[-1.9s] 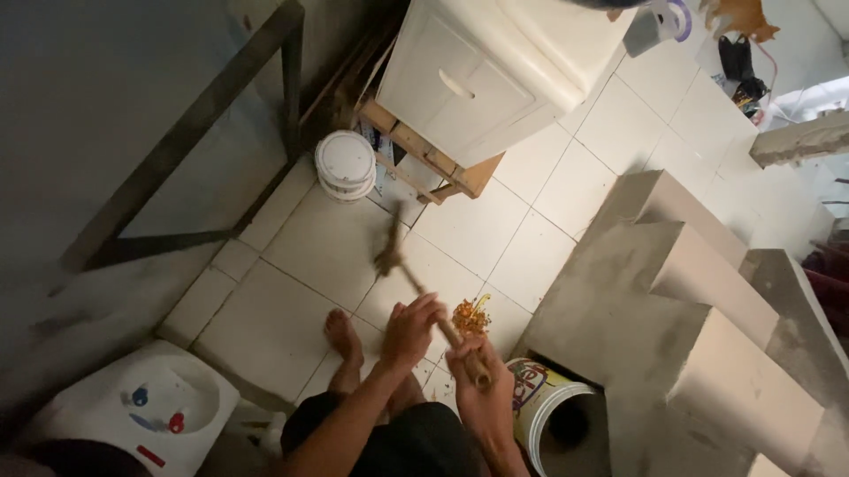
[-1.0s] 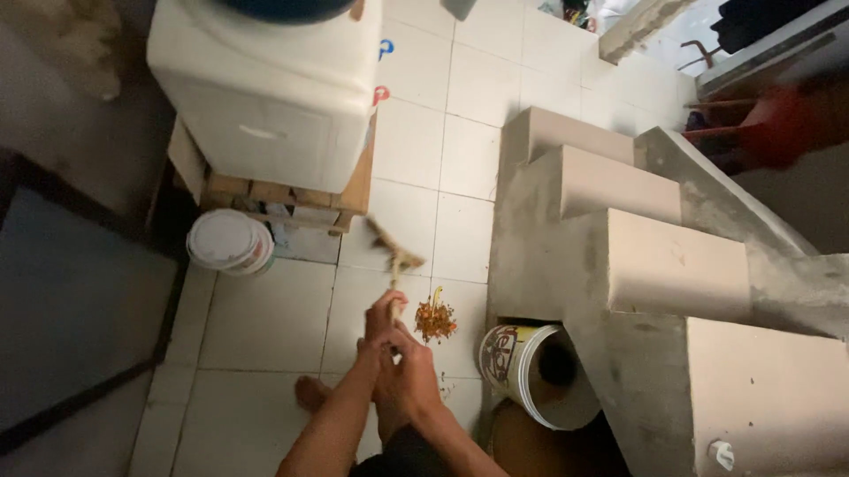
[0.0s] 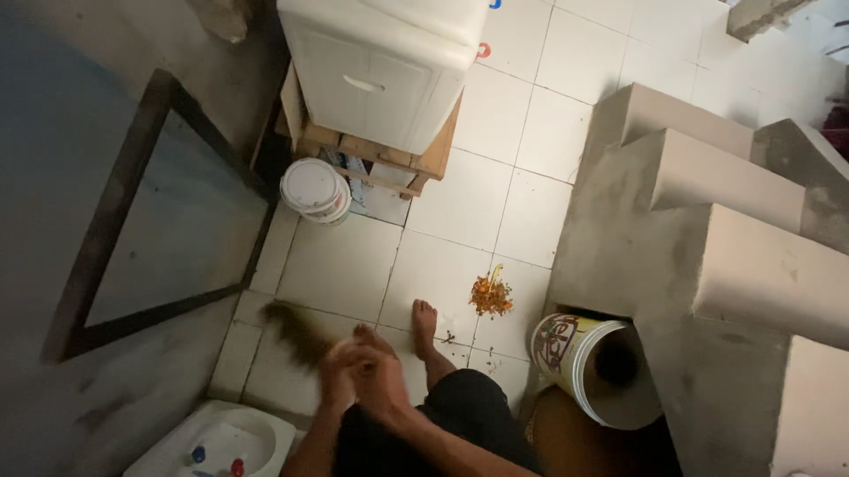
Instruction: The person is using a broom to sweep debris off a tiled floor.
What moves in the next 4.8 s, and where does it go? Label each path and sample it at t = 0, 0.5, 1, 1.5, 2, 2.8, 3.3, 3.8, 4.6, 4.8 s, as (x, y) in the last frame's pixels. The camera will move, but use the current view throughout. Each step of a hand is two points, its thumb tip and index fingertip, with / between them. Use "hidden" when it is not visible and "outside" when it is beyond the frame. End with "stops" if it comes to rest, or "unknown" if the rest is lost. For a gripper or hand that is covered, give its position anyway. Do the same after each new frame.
straw broom with bamboo handle: (322, 352) (432, 267) (265, 361) (447, 252) (334, 320) (598, 189) (560, 362) outside (439, 437) (419, 476)
left hand: (356, 350)/(361, 342) (452, 310)/(450, 313) (318, 359)/(318, 354) (450, 293)/(450, 298) (390, 338)/(392, 323) (575, 241)/(580, 242) (505, 354)/(521, 366) (398, 444)/(396, 461) (369, 455)/outside (357, 457)/outside
right hand: (355, 360)/(350, 350) (425, 372)/(430, 359) (331, 370)/(334, 376) (418, 343)/(419, 337) (443, 341)/(440, 343) (597, 277)/(607, 271) (516, 339)/(527, 343) (423, 448)/(426, 446) outside/(377, 476) (375, 464)/(376, 464)

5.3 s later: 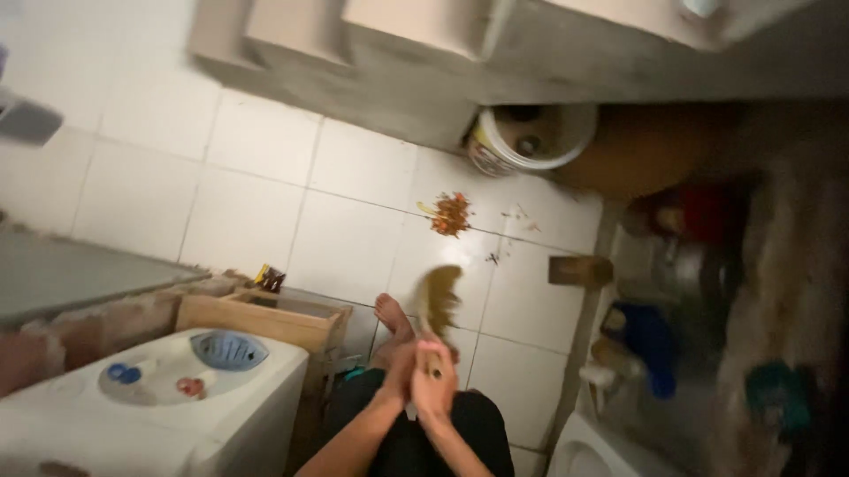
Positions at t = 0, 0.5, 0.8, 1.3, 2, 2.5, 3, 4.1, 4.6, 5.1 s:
straw broom with bamboo handle: (434, 325) (310, 198) (376, 139) (268, 67) (283, 106) (100, 27) (202, 75) (173, 71) outside outside
left hand: (422, 361)/(430, 346) (367, 239)/(365, 240) (408, 192)/(406, 197) (307, 104)/(307, 114) (313, 144)/(314, 146) (177, 82)/(189, 94) (200, 99)/(212, 100) (208, 111)/(206, 115) (78, 28)/(83, 30) (33, 94)/(31, 83)
right hand: (421, 346)/(424, 347) (357, 245)/(357, 249) (367, 168)/(374, 178) (280, 90)/(291, 94) (244, 97)/(262, 104) (123, 53)/(135, 74) (175, 99)/(179, 93) (97, 61)/(123, 78) (24, 11)/(37, 29) outside

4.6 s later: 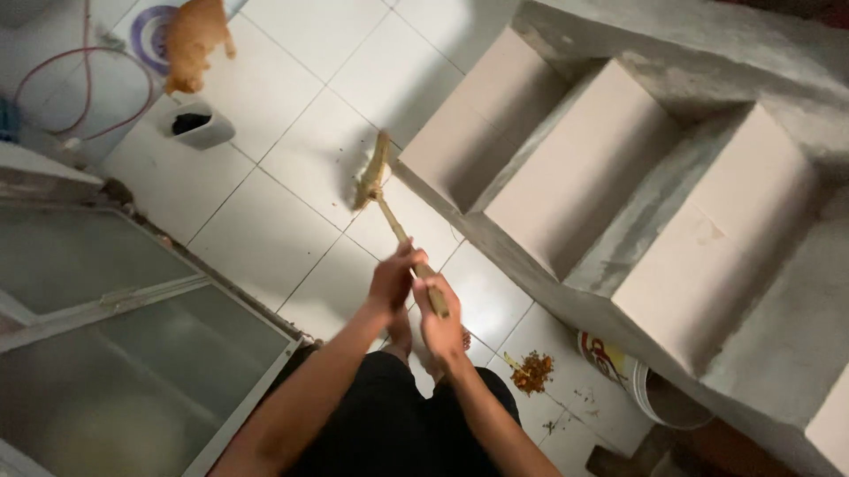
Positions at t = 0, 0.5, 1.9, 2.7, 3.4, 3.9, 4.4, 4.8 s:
straw broom with bamboo handle: (390, 219) (300, 331) (152, 179) (160, 59) (74, 135) (178, 120) (154, 137) (288, 68)
left hand: (416, 259)/(419, 263) (372, 329)/(373, 316) (229, 179)/(222, 175) (225, 99)/(224, 92) (156, 168)/(161, 155) (245, 159)/(245, 160) (225, 162)/(229, 156) (325, 105)/(325, 104)
right hand: (418, 284)/(415, 293) (381, 344)/(371, 330) (218, 179)/(207, 168) (170, 97)/(169, 90) (123, 142)/(128, 141) (180, 157)/(192, 155) (208, 148)/(209, 147) (296, 101)/(294, 90)

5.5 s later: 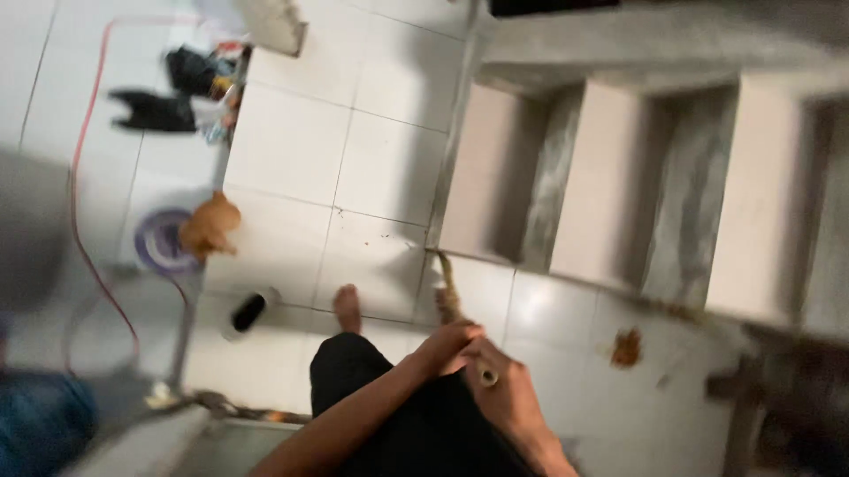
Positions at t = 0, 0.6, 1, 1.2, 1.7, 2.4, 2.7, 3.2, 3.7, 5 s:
straw broom with bamboo handle: (454, 313) (483, 344) (438, 312) (440, 323) (427, 300) (468, 371) (398, 290) (357, 213) (344, 208) (283, 142)
left hand: (477, 355)/(481, 347) (459, 372)/(466, 365) (415, 325)/(422, 314) (412, 335)/(423, 317) (422, 342)/(426, 335) (442, 377)/(442, 370) (399, 308)/(404, 305) (358, 293)/(372, 285) (337, 235)/(339, 232) (307, 197)/(318, 194)
right hand: (463, 367)/(464, 353) (449, 358)/(450, 346) (413, 320)/(418, 320) (412, 332)/(414, 330) (413, 365)/(417, 362) (448, 379)/(451, 371) (391, 309)/(392, 311) (357, 295)/(357, 301) (327, 220)/(327, 221) (305, 208)/(304, 211)

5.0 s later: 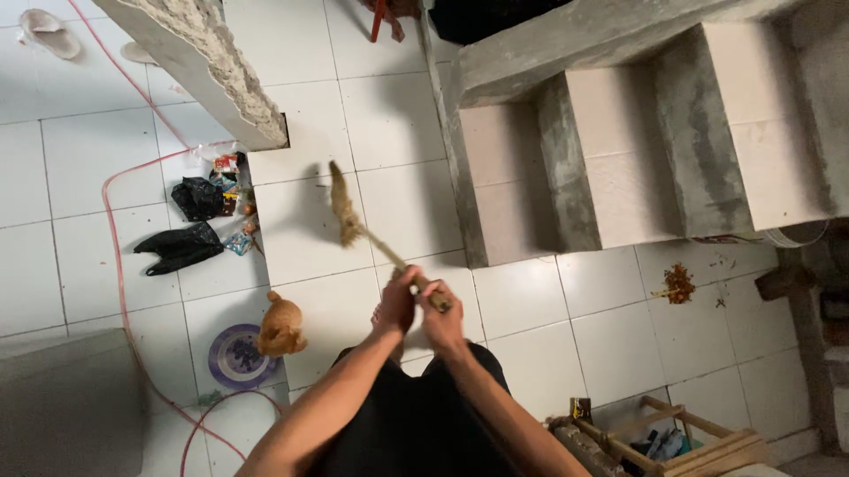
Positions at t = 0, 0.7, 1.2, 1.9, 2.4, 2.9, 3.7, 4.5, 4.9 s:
straw broom with bamboo handle: (377, 244) (417, 296) (506, 337) (554, 446) outside outside outside outside outside
left hand: (412, 281)/(419, 274) (419, 322)/(420, 316) (523, 413)/(520, 400) outside/(549, 469) outside outside outside outside outside
right hand: (421, 292)/(423, 295) (408, 326)/(413, 323) (521, 437)/(528, 442) outside outside outside outside outside outside

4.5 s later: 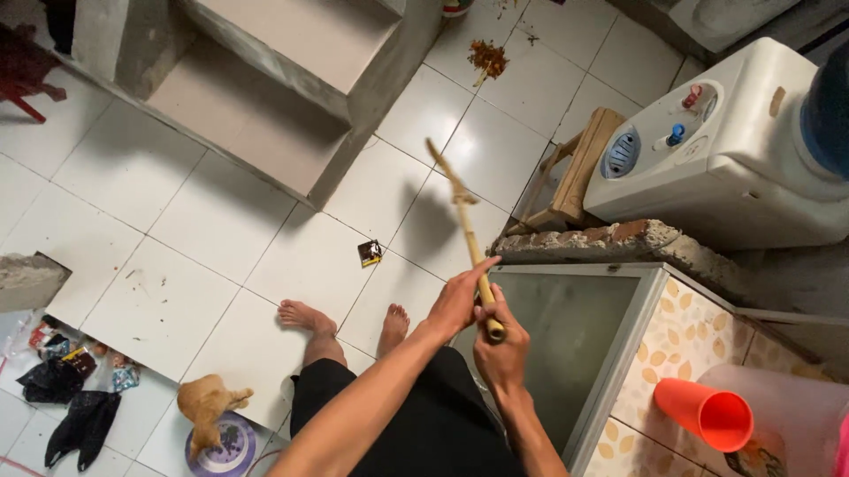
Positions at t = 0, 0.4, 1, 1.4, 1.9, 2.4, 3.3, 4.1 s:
straw broom with bamboo handle: (468, 232) (454, 267) (363, 280) (424, 262) (252, 280) (309, 256) (512, 217) (354, 265)
left hand: (488, 287)/(498, 262) (441, 305)/(450, 288) (410, 315)/(429, 295) (430, 305)/(437, 285) (272, 317)/(268, 300) (352, 284)/(361, 262) (402, 304)/(401, 287) (417, 284)/(422, 267)
right hand: (480, 312)/(479, 313) (437, 305)/(443, 301) (429, 311)/(441, 317) (400, 302)/(404, 293) (240, 316)/(240, 315) (359, 279)/(358, 285) (482, 241)/(481, 244) (451, 283)/(448, 294)

